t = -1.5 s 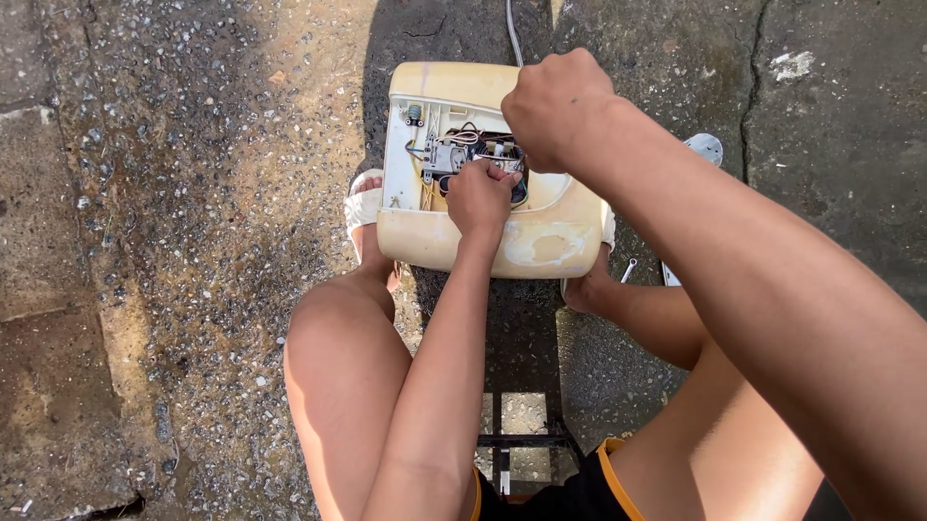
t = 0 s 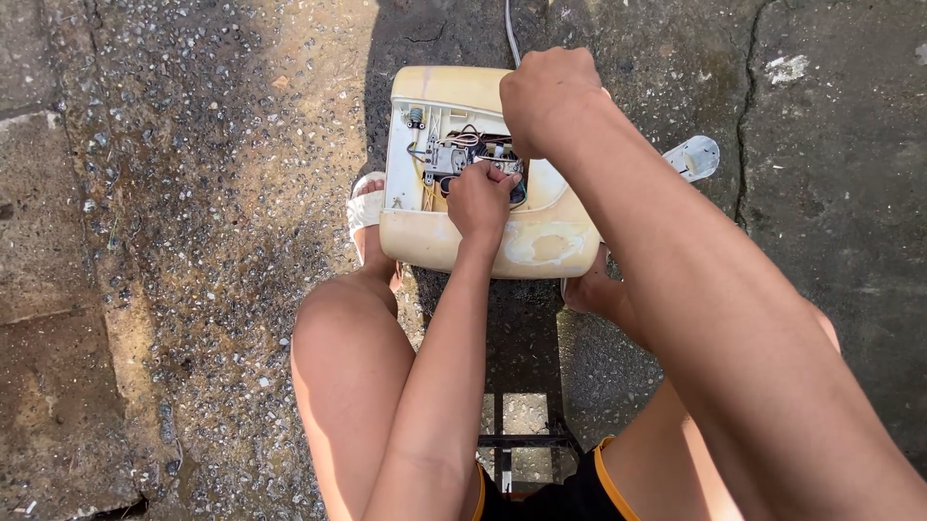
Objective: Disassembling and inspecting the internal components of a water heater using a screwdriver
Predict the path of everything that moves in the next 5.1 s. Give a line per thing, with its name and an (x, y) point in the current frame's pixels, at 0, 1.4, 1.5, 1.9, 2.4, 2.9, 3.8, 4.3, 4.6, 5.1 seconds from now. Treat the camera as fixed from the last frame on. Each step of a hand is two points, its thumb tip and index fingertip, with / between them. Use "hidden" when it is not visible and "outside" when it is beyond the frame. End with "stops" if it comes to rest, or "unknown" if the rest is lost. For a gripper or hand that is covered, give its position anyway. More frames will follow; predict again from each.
blue and orange screwdriver: hidden (578, 191) (573, 188) (498, 189) (493, 185) (525, 173) (624, 179) (594, 183) (599, 188) (605, 182)
left hand: (517, 176)/(505, 191) (407, 133)/(393, 104) (400, 144)/(388, 113) (383, 158)/(370, 128) (371, 162)/(359, 132) (375, 171)/(370, 137) (343, 86)/(355, 73) (364, 93)/(366, 81) (365, 76)/(382, 72) (382, 69)/(415, 56)
right hand: (525, 148)/(526, 111) (597, 199)/(595, 184) (588, 200)/(584, 184) (517, 200)/(512, 185) (499, 190)/(507, 181) (545, 182)/(539, 171) (637, 193)/(637, 184) (614, 193)/(613, 185) (617, 201)/(615, 191) (625, 195)/(621, 189)

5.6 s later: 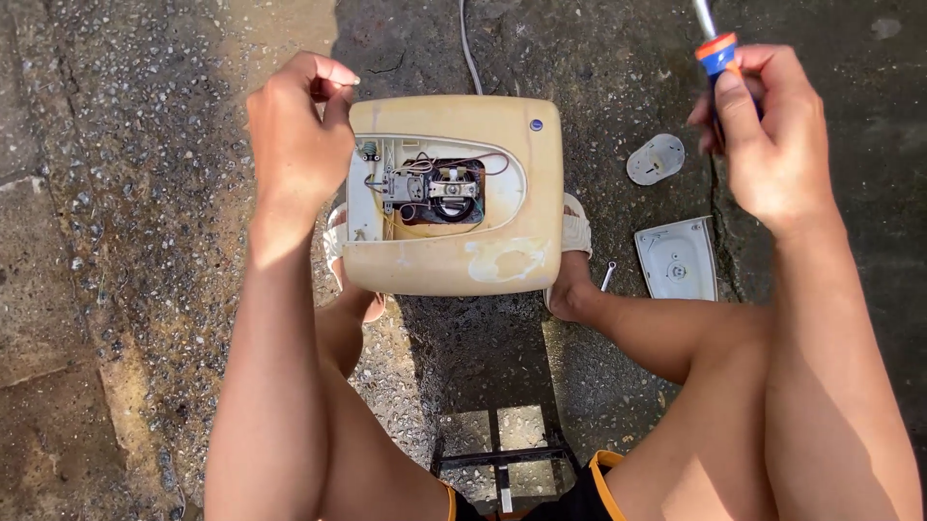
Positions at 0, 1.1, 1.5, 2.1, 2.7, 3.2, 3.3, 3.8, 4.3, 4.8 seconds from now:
cream water heater with attached hose: (453, 195) (453, 195) (453, 195) (453, 195) (448, 195) (441, 203) (448, 210) (450, 215) (448, 168) (447, 125)
blue and orange screwdriver: (716, 55) (844, 53) (731, 10) (687, 22) (614, 144) (582, 160) (580, 173) (570, 167) (585, 138) (587, 121)
left hand: (336, 98)/(354, 81) (322, 134)/(336, 120) (243, 108)/(259, 162) (279, 152)/(270, 122) (343, 152)/(329, 165) (338, 114)/(376, 156) (323, 116)/(363, 157) (310, 90)/(349, 129) (316, 76)/(352, 114) (321, 55)/(354, 92)
right hand: (726, 74)/(720, 71) (793, 73)/(808, 82) (686, 12)/(701, 44) (643, 15)/(658, 43) (586, 145)/(589, 155) (558, 143)/(553, 157) (555, 156)/(556, 170) (547, 159)/(546, 177) (560, 138)/(558, 147) (563, 121)/(557, 116)

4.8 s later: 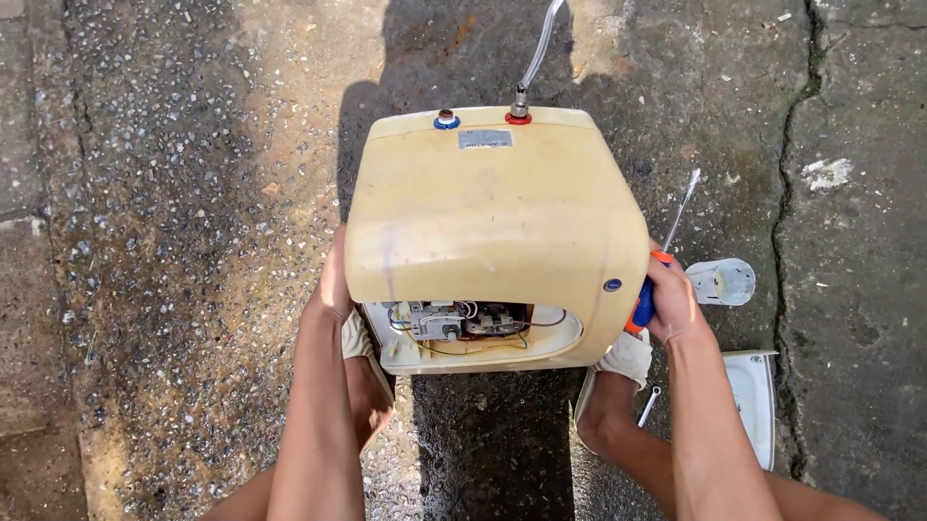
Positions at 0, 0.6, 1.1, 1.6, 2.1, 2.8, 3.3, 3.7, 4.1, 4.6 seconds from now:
cream water heater with attached hose: (492, 243) (493, 312) (467, 408) outside outside (462, 383) (450, 357) (466, 366) (466, 357) (441, 391)
blue and orange screwdriver: (659, 262) (627, 210) (597, 299) outside outside (646, 316) (607, 447) (625, 471) (651, 460) outside
left hand: (360, 191)/(393, 219) (398, 265)/(348, 258) (355, 381)/(349, 370) (396, 510)/(348, 454) (368, 432)/(375, 436) (309, 200)/(344, 226) (348, 308)/(369, 334) (396, 415)/(415, 430) (426, 483)/(433, 485) (412, 467)/(406, 455)
right hand: (630, 257)/(622, 247) (577, 204)/(590, 174) (569, 253)/(563, 286) outside outside (624, 254)/(620, 311) (583, 394)/(588, 441) (617, 424)/(612, 462) (629, 428)/(618, 442) (611, 520)/outside

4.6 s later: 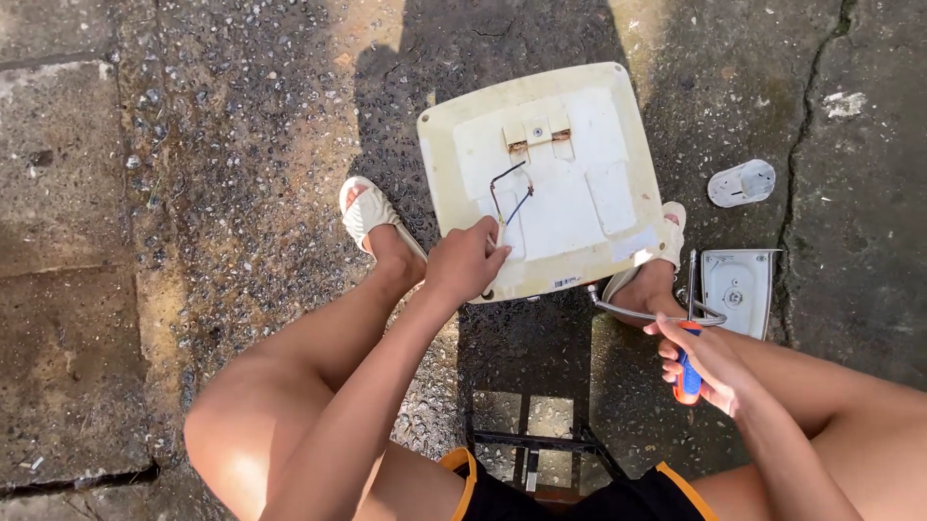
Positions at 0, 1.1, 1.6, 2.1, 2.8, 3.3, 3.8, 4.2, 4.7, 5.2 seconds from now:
cream water heater with attached hose: (540, 182) (518, 187) (520, 185) stops
blue and orange screwdriver: (691, 336) (747, 248) (711, 243) (708, 242) (703, 240) (710, 236) stops
left hand: (505, 250)/(495, 247) (530, 240)/(497, 238) (526, 240)/(493, 238) (535, 239)/(512, 166) (725, 259)/(728, 205) (704, 251)/(713, 216) (709, 252)/(736, 215) (707, 251)/(731, 212) (724, 257)/(734, 215) (710, 255)/(717, 226)
right hand: (657, 314)/(645, 332) (768, 260)/(756, 248) (725, 259)/(715, 255) (708, 235)/(706, 237) (724, 227)/(748, 224) (715, 261)/(725, 206) (723, 254)/(737, 229) (734, 253)/(748, 236) (721, 246)/(757, 242) (710, 243)/(749, 246)

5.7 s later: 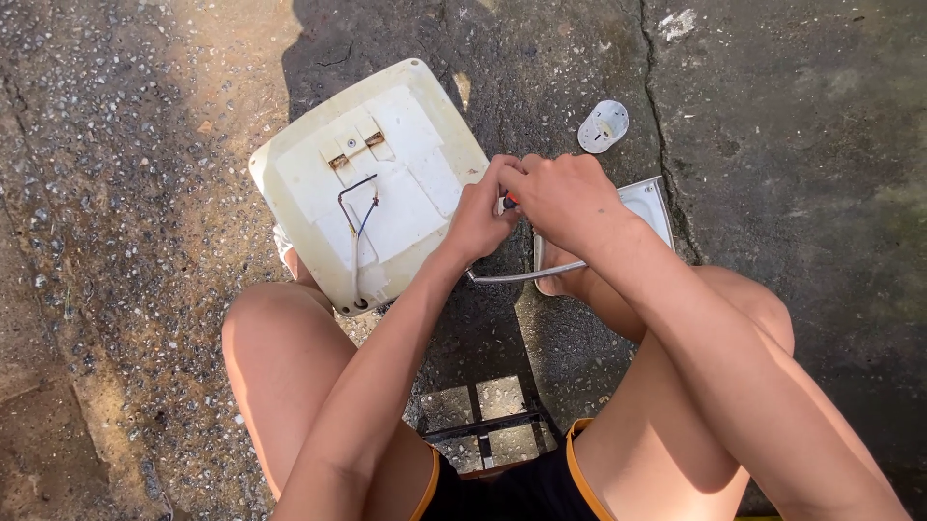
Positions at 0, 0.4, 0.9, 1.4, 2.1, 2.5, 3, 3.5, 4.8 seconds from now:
blue and orange screwdriver: (510, 201) (509, 201) (515, 191) (513, 193) (518, 139) (448, 156) (432, 158) (432, 158) (440, 165)
small metal wrench: hidden hidden hidden hidden (587, 246) (587, 246) (578, 246) (575, 262) (663, 261)
left hand: (516, 208)/(521, 173) (514, 205)/(520, 175) (517, 209)/(525, 170) (515, 212)/(521, 174) (541, 148)/(514, 160) (440, 170)/(433, 164) (429, 167)/(422, 163) (427, 169)/(421, 164) (433, 174)/(427, 167)
right hand: (525, 208)/(520, 176) (522, 211)/(520, 178) (518, 200)/(538, 180) (518, 206)/(539, 183) (814, 164)/(769, 189) (582, 297)/(585, 295) (570, 275)/(574, 269) (568, 279)/(571, 277) (609, 220)/(618, 214)

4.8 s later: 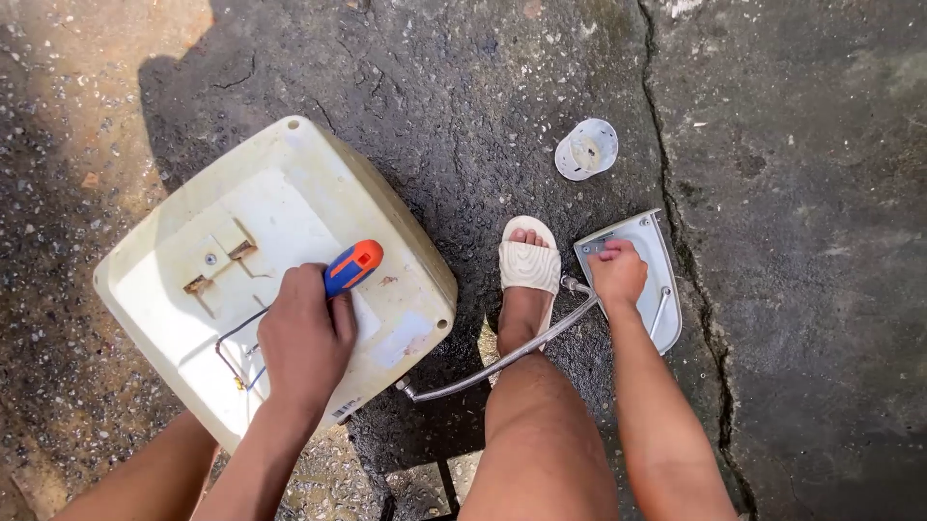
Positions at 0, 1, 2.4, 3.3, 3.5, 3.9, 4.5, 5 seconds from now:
blue and orange screwdriver: (342, 274) outside outside hidden hidden hidden outside outside
left hand: (332, 291)/(324, 278) outside outside outside/(178, 518) outside/(203, 503) outside outside outside/(150, 511)
right hand: (593, 259)/(604, 249) outside outside outside outside outside outside outside

